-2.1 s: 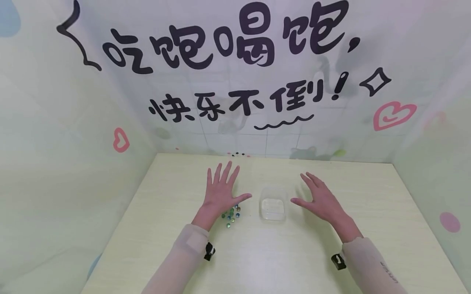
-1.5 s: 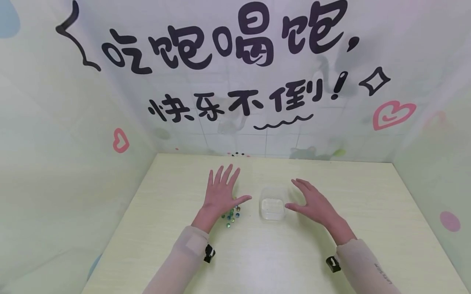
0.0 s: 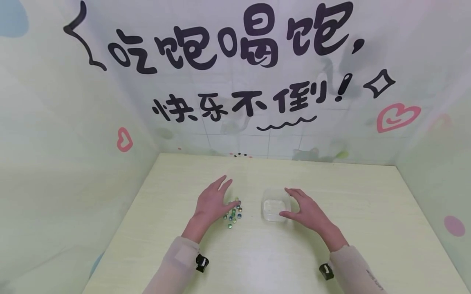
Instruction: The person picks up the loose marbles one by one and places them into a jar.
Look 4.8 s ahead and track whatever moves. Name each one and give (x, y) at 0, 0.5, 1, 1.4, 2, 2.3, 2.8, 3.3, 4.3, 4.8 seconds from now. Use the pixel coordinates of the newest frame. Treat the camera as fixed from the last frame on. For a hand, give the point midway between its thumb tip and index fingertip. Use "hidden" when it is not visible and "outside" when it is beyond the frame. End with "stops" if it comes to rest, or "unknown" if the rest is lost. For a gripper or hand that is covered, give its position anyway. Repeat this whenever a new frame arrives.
green glass marble: (225, 217) (225, 217) (225, 217) (225, 217) (225, 217) (224, 217) (225, 217) (226, 216) (227, 211) (230, 209)
left hand: (228, 190) (224, 194) (221, 200) (219, 209) (218, 216) (219, 217) (219, 217) (218, 217) (222, 212) (224, 210)

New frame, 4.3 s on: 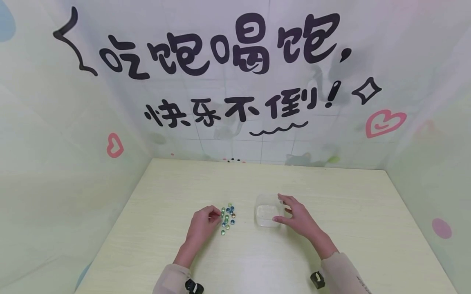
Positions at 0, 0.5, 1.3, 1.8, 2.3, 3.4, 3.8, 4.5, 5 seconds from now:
green glass marble: (220, 216) (223, 214) (229, 212) (234, 210) (238, 209) (247, 207) (252, 208) (256, 208) (258, 208)
left hand: (215, 217) (217, 215) (223, 212) (228, 211) (232, 209) (240, 207) (245, 208) (249, 209) (251, 209)

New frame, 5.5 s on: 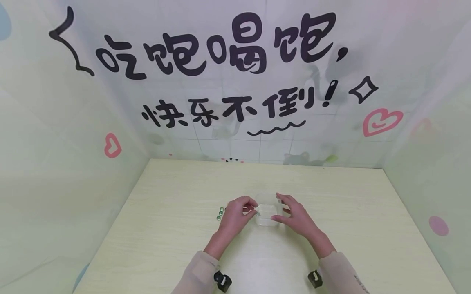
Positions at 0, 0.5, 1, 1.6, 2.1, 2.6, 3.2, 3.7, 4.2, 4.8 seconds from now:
left hand: (251, 209) (247, 208) (242, 208) (235, 208) (230, 210) (227, 212) (223, 214) (220, 219) (219, 225) (219, 228)

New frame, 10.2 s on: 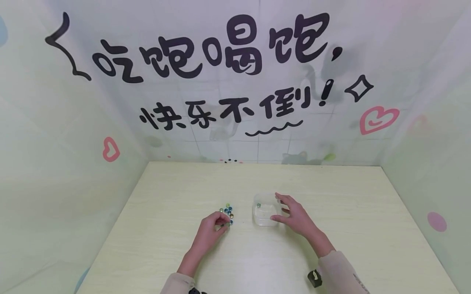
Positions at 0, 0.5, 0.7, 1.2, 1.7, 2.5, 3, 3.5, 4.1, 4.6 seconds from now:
green glass marble: (228, 225) (230, 224) (231, 223) (233, 222) (235, 221) (240, 219) (244, 217) (249, 214) (254, 210) (258, 208)
left hand: (222, 224) (224, 223) (225, 223) (227, 222) (229, 220) (235, 217) (239, 216) (243, 212) (248, 208) (252, 206)

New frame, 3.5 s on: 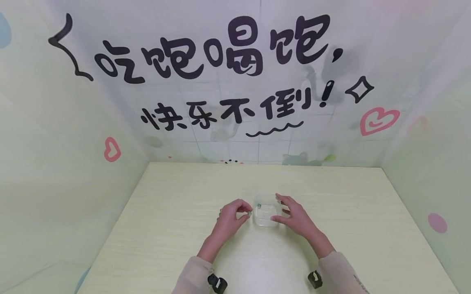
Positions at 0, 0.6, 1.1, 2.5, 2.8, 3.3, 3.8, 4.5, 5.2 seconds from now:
green glass marble: (249, 214) (255, 211) (259, 208) (266, 208) stops
left hand: (244, 212) (249, 208) (253, 207) (258, 205) (258, 206) (256, 206) (253, 207) (248, 207) (244, 206)

